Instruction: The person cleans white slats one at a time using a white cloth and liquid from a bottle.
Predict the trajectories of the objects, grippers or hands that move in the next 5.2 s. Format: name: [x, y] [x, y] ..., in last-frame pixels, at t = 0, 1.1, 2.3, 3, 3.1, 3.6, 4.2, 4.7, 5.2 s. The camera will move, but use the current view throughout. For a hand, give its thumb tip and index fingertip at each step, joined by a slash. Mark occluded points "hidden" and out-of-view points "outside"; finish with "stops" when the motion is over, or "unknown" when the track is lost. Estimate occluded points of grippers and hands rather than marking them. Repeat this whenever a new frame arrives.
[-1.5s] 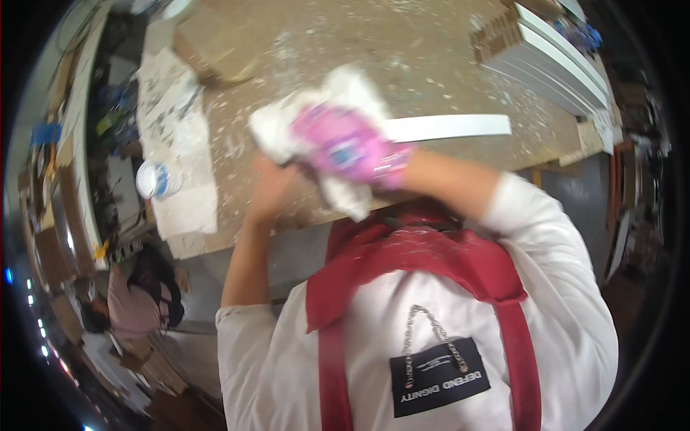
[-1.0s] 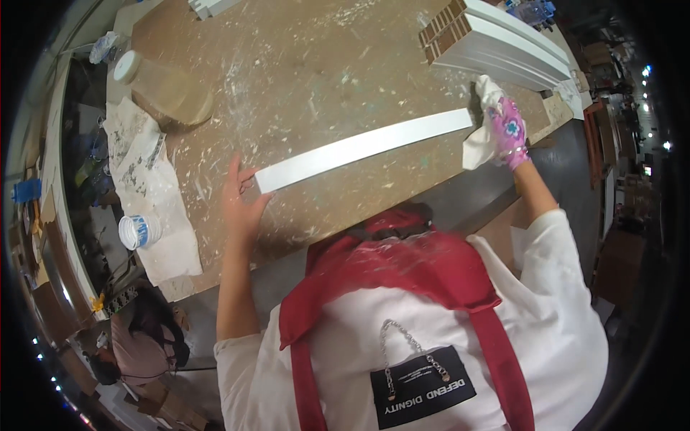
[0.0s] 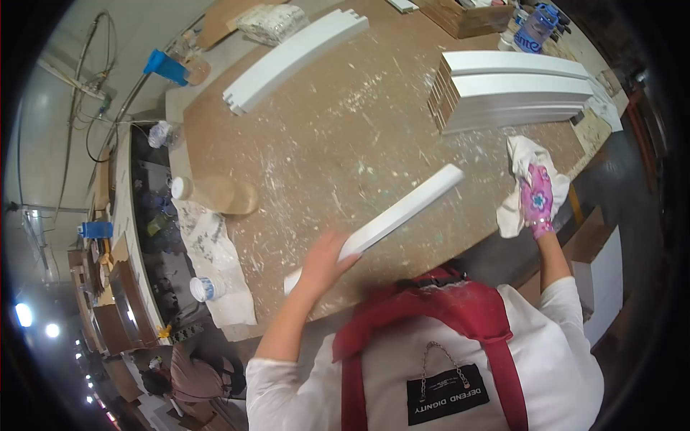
white cloth: [525, 181] [532, 184] [555, 183] [536, 175] [511, 183] [477, 193] [392, 213] [396, 214] [387, 217]
curved white slat: [377, 228] [280, 59] stops
curved white slat: [517, 60] [517, 60] [471, 191] [452, 201] [437, 209] [442, 208] [446, 201] stops
left hand: [356, 256]/[348, 236] [407, 60]/[398, 38] [384, 242]/[380, 217] [367, 251]/[358, 222] [369, 248]/[355, 217] [375, 248]/[357, 211] [372, 245]/[350, 207] [366, 246]/[341, 211] [368, 246]/[343, 211]
right hand: [525, 184]/[529, 166] [516, 188]/[524, 173] [559, 174]/[560, 164] [545, 160]/[545, 149] [502, 171]/[503, 161] [461, 201]/[467, 191] [382, 252]/[375, 237] [387, 237]/[380, 225] [373, 258]/[365, 245]

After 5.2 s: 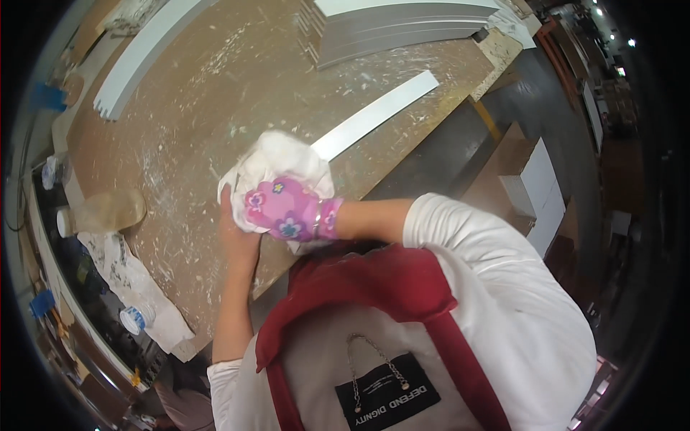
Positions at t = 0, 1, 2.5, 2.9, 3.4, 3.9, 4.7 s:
white cloth: [278, 176] [407, 105] [407, 107] [263, 190] [426, 90] [334, 161] [330, 151]
clear bottle with white cap: [103, 213] [103, 213] [103, 213] [103, 213] [103, 213] [100, 204] [234, 160]
curved white slat: [340, 138] [328, 148] [324, 155] [326, 145] [276, 189] [256, 211] [256, 211]
left hand: [267, 213]/[228, 184] [268, 211]/[232, 179] [261, 212]/[255, 197] [253, 223]/[253, 211] [192, 253]/[194, 251] [119, 193]/[99, 192] [218, 164]/[235, 130]
right hand: [275, 225]/[263, 214] [403, 98]/[402, 88] [413, 91]/[412, 77] [274, 219]/[247, 209] [435, 69]/[433, 61] [356, 157]/[344, 152] [352, 137]/[330, 129]

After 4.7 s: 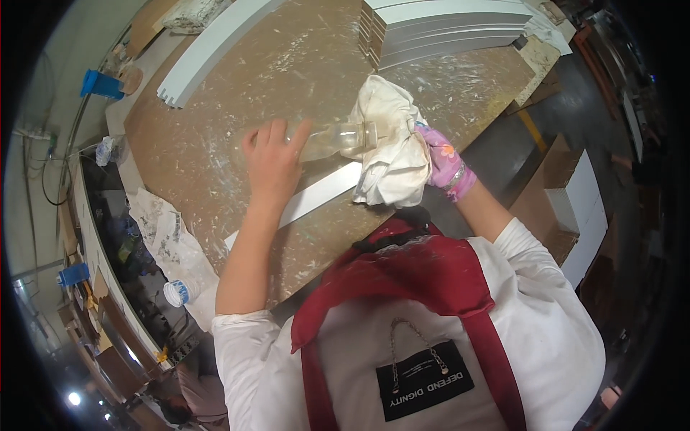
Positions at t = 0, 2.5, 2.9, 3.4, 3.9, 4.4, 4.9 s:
white cloth: [390, 145] [396, 147] [434, 105] [279, 192] [271, 186] [267, 166] [429, 118]
clear bottle with white cap: [307, 142] [163, 181] stops
curved white slat: [318, 193] [346, 178] [347, 175] [364, 164] [336, 180] [320, 192] [359, 170]
left hand: [288, 149]/[306, 120] [271, 243]/[258, 225] [350, 220]/[338, 189] [374, 205]/[364, 182] [375, 207]/[363, 178] [322, 233]/[312, 211] [287, 225]/[272, 197]
right hand: [410, 133]/[390, 126] [380, 170]/[371, 154] [442, 92]/[433, 76] [268, 228]/[256, 225] [258, 200]/[255, 195] [259, 152]/[253, 141] [421, 126]/[418, 107]

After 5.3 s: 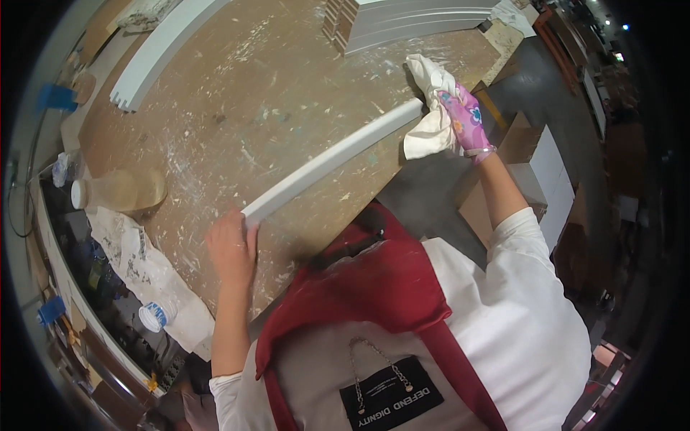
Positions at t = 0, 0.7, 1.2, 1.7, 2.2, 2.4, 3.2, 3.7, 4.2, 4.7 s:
white cloth: [431, 108] [340, 142] [294, 145] [259, 179] [277, 163] [423, 88] [440, 88] [446, 88] [443, 85] [439, 85]
curved white slat: [329, 161] [298, 179] [295, 178] [336, 148] [330, 149] [317, 158] [230, 99] [182, 43] [172, 43] [172, 43]
left hand: [252, 228]/[239, 213] [256, 222]/[242, 198] [246, 230]/[218, 205] [249, 231]/[207, 201] [244, 232]/[202, 208] [243, 233]/[207, 206] [228, 170]/[217, 157] [177, 59]/[166, 57] [384, 14]/outside [375, 20]/outside
right hand: [440, 91]/[436, 83] [357, 163]/[346, 141] [303, 177]/[293, 165] [245, 218]/[236, 207] [268, 191]/[260, 179] [418, 87]/[416, 72] [438, 91]/[446, 76] [439, 94]/[443, 80] [434, 87]/[435, 82] [424, 85]/[424, 78]

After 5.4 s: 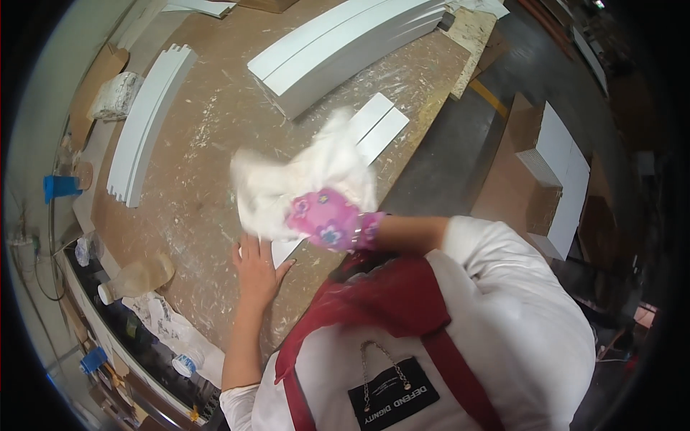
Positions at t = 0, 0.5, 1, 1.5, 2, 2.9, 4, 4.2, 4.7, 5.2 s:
white cloth: [307, 181] [371, 133] [382, 140] [393, 117] [400, 132] [404, 136] [395, 130] [371, 141] [409, 140] [399, 117]
curved white slat: [343, 181] [327, 193] [317, 205] [324, 197] [308, 203] [304, 205] [325, 207] [320, 210] [311, 213] [312, 212]
curved white slat: [323, 164] [308, 179] [301, 189] [307, 183] [294, 187] [292, 184] [269, 173] stops
left hand: [286, 264]/[262, 229] [284, 263]/[261, 227] [274, 271]/[241, 244] [275, 269]/[244, 243] [264, 270]/[230, 249] [247, 236]/[235, 225] [288, 273]/[270, 257] [287, 274]/[269, 258] [295, 268]/[286, 248] [290, 263]/[295, 242]
right hand: [319, 214]/[304, 197] [359, 146]/[351, 132] [378, 129]/[373, 115] [354, 137]/[359, 127] [410, 106]/[401, 93] [401, 127]/[397, 105] [368, 135]/[370, 120] [347, 163]/[343, 147] [410, 125]/[406, 107] [375, 122]/[369, 111]

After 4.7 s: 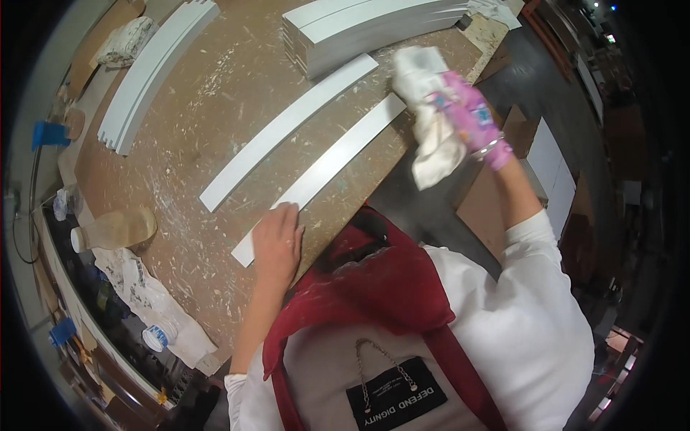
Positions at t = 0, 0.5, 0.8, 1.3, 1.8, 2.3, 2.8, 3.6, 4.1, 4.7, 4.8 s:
white cloth: [429, 113] [415, 97] [420, 95] [421, 92] [440, 85] [382, 124] [318, 173] [288, 184] [263, 212] [449, 52] [470, 70]
curved white slat: [320, 172] [320, 173] [322, 173] [323, 170] [321, 173] [305, 189] [308, 193] [320, 178] [326, 168] [307, 174] [301, 167]
left hand: [294, 230]/[289, 206] [288, 225]/[297, 202] [289, 225]/[297, 203] [289, 224]/[297, 204] [289, 223]/[298, 202] [258, 258]/[236, 234] [254, 265]/[237, 247] [325, 232]/[308, 208] [328, 227]/[309, 205] [267, 226]/[265, 219] [257, 220]/[254, 219]
right hand: [433, 98]/[429, 83] [392, 98]/[387, 87] [402, 88]/[399, 82] [406, 84]/[408, 77] [428, 96]/[424, 75] [372, 132]/[369, 114] [305, 195]/[287, 181] [267, 223]/[243, 217] [257, 253]/[236, 254] [517, 37]/[496, 22] [533, 47]/[515, 33]

